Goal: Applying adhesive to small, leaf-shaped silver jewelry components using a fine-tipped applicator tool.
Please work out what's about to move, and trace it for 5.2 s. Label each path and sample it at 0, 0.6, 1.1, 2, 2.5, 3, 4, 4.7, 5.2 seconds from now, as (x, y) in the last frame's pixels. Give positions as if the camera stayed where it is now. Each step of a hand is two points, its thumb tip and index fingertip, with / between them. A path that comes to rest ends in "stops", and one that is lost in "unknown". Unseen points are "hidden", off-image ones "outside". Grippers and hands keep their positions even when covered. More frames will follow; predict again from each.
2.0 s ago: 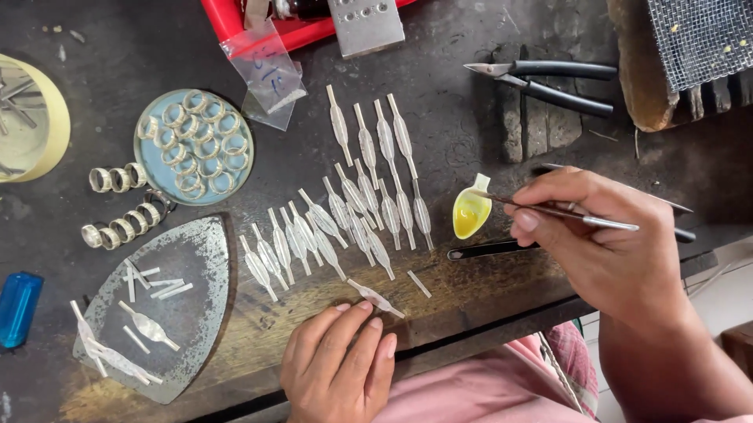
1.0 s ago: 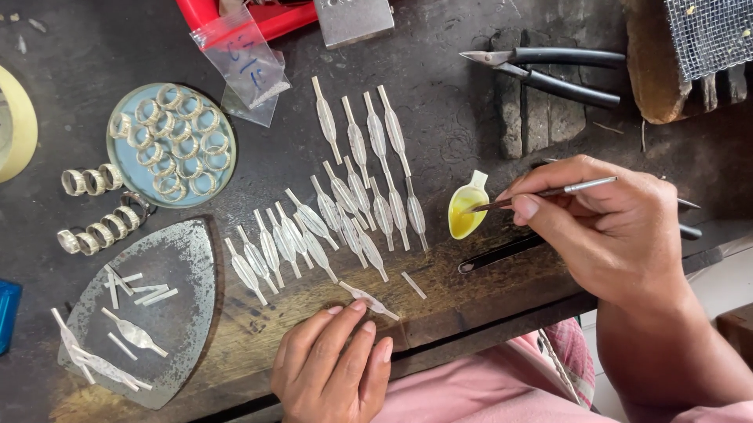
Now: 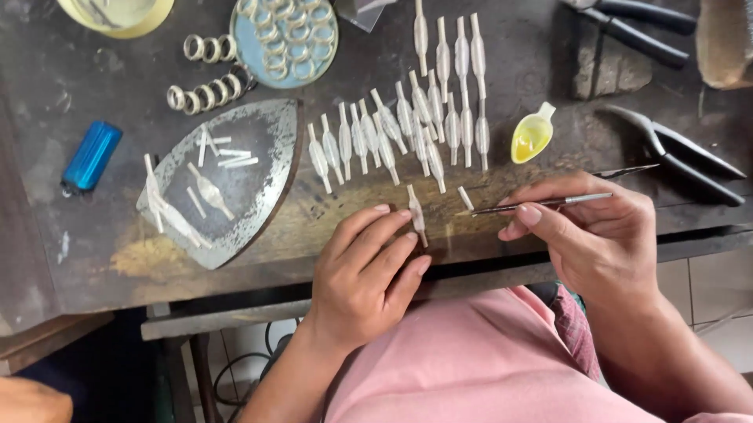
thin brown brush with silver end: (541, 203) (481, 210) (479, 212) (603, 132) (621, 131) (480, 212) (492, 213) (599, 132) (615, 132)
left hand: (428, 254)/(413, 238) (427, 261)/(416, 245) (429, 256)/(418, 243) (437, 254)/(425, 241) (432, 254)/(423, 242) (425, 256)/(412, 244) (426, 252)/(413, 243) (439, 254)/(431, 242) (437, 259)/(429, 245)
right hand: (521, 212)/(524, 198) (465, 210)/(465, 202) (462, 211)/(462, 206) (587, 128)/(595, 126) (608, 124)/(615, 125) (466, 214)/(471, 204) (479, 219)/(486, 205) (600, 118)/(597, 121) (618, 121)/(618, 126)

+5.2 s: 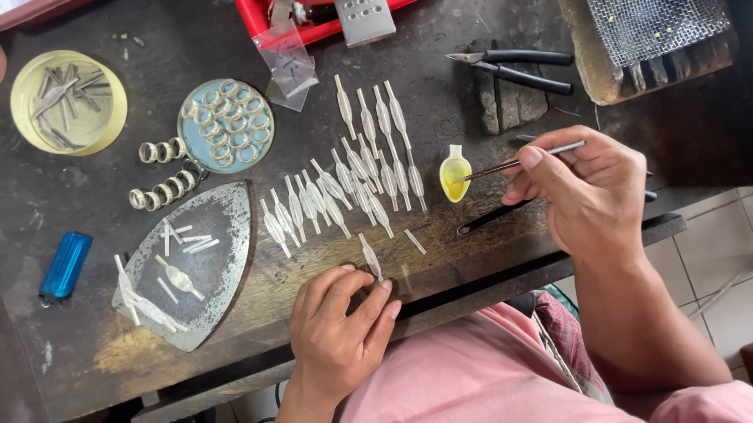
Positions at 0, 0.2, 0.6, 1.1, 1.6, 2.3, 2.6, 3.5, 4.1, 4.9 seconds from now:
thin brown brush with silver end: (521, 161) (481, 218) (423, 248) (422, 250) (496, 196) (516, 176) (510, 178) (459, 245) (423, 253) (424, 254)
leaf-shaped silver piece: (371, 258) (365, 262) (361, 271) (362, 276) (370, 270) (371, 265) (371, 265) (362, 275) stops
left hand: (395, 300)/(386, 288) (390, 304)/(378, 295) (388, 313)/(374, 306) (390, 313)/(377, 306) (391, 313)/(380, 302) (390, 306)/(380, 299) (392, 307)/(381, 299) (389, 317)/(376, 309) stops
right hand: (520, 152)/(522, 155) (482, 217)/(482, 207) (423, 250)/(421, 241) (421, 252)/(418, 245) (501, 190)/(499, 191) (520, 168)/(520, 171) (512, 170)/(512, 173) (464, 240)/(462, 236) (421, 257)/(420, 249) (423, 258)/(420, 251)

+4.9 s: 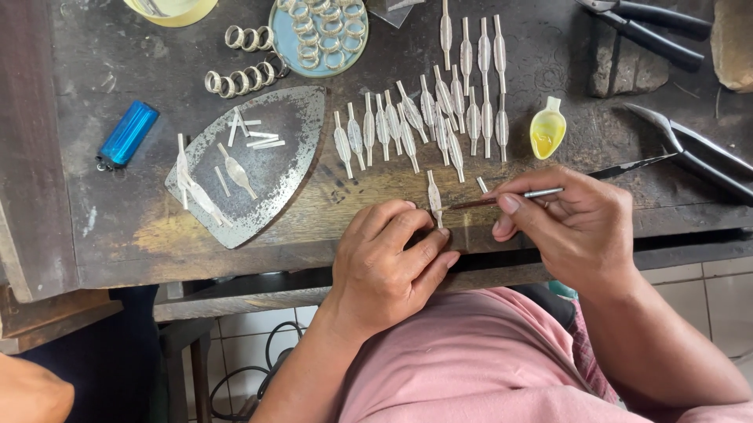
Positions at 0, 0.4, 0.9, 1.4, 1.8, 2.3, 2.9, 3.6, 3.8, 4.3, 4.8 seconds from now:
thin brown brush with silver end: (504, 199) (502, 193) (627, 128) (628, 129) (515, 188) (500, 181) (527, 184) (617, 131) (621, 131) (519, 201) (505, 204)
right hand: (502, 201)/(500, 195) (504, 198)/(502, 191) (634, 116)/(631, 121) (636, 117)/(635, 121) (517, 190)/(515, 183) (499, 188)/(497, 175) (535, 183)/(534, 175) (622, 115)/(622, 123) (632, 115)/(630, 122) (520, 204)/(521, 192) (501, 205)/(503, 198)

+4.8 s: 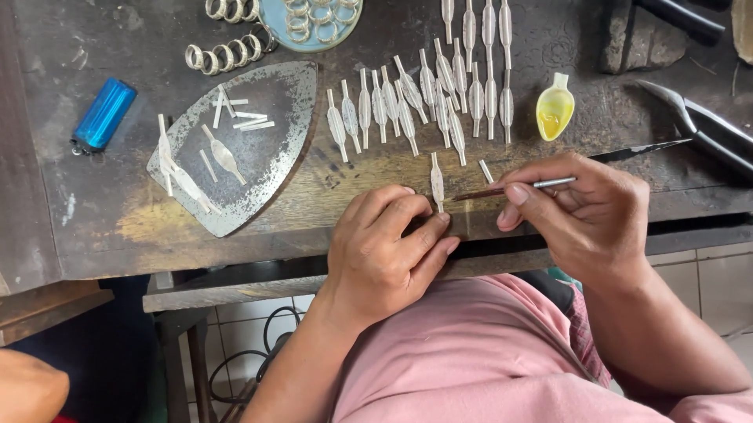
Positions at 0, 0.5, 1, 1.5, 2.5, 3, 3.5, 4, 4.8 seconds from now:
thin brown brush with silver end: (509, 189) (509, 187) (506, 176) (506, 174) (634, 108) (633, 109) (632, 113) (634, 122) (505, 171)
right hand: (506, 190)/(508, 182) (507, 186)/(508, 180) (505, 177)/(503, 171) (506, 174)/(502, 168) (641, 93)/(636, 103) (638, 96)/(637, 102) (635, 100)/(634, 106) (639, 112)/(638, 121) (504, 172)/(507, 159)

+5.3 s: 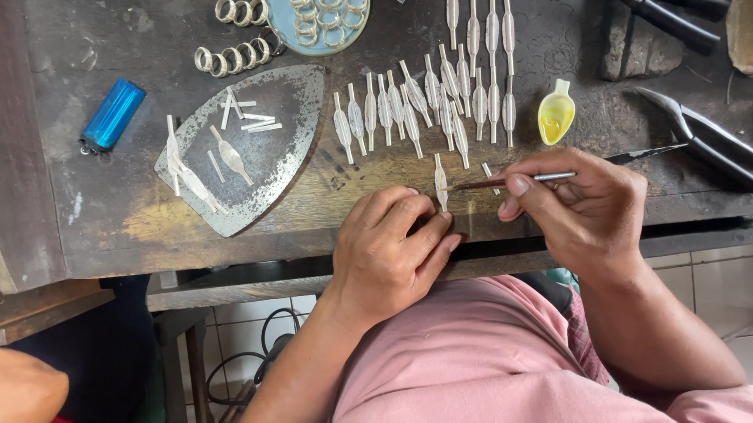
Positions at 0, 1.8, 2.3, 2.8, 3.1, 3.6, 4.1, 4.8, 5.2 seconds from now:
thin brown brush with silver end: (509, 182) hidden hidden (539, 181) (550, 174) (519, 170) (517, 174) (539, 175) (648, 118)
left hand: (459, 229)/(444, 220) (506, 117)/(485, 162) (516, 71)/(489, 120) (444, 198)/(431, 252) (452, 215)/(427, 242) (472, 251)/(453, 237) (477, 240)/(452, 230) (475, 241)/(457, 233) (470, 238)/(460, 233)
right hand: (509, 178)/(509, 173) (596, 143)/(549, 176) unknown

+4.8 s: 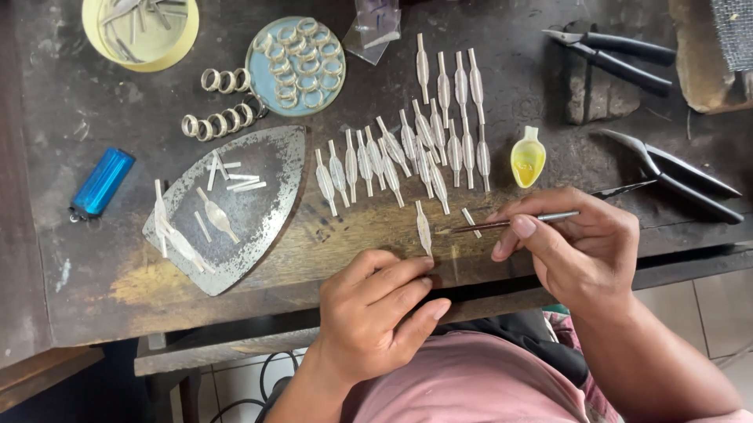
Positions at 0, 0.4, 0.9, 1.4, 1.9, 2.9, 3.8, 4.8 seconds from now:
thin brown brush with silver end: (509, 222) (603, 167) (574, 137) stops
black tweezers: (604, 195) (604, 195) (604, 195) (609, 262) (550, 275) (534, 277) (527, 275) (534, 323)
small narrow silver strip: (472, 223) (472, 223) (472, 223) (472, 223) (472, 223) (472, 223) (471, 220) (429, 242)
left hand: (446, 297)/(431, 287) (444, 292)/(435, 285) (447, 286)/(435, 279) (451, 288)/(436, 278) (448, 286)/(432, 276) (443, 288)/(430, 275) (442, 287)/(426, 274) (417, 226)/(442, 226)
right hand: (516, 225)/(513, 218) (601, 204)/(597, 176) (605, 216)/(580, 197) (578, 254)/(593, 248) (524, 255)/(530, 252) (512, 253)/(517, 253) (506, 252)/(510, 252) (501, 301)/(515, 293)

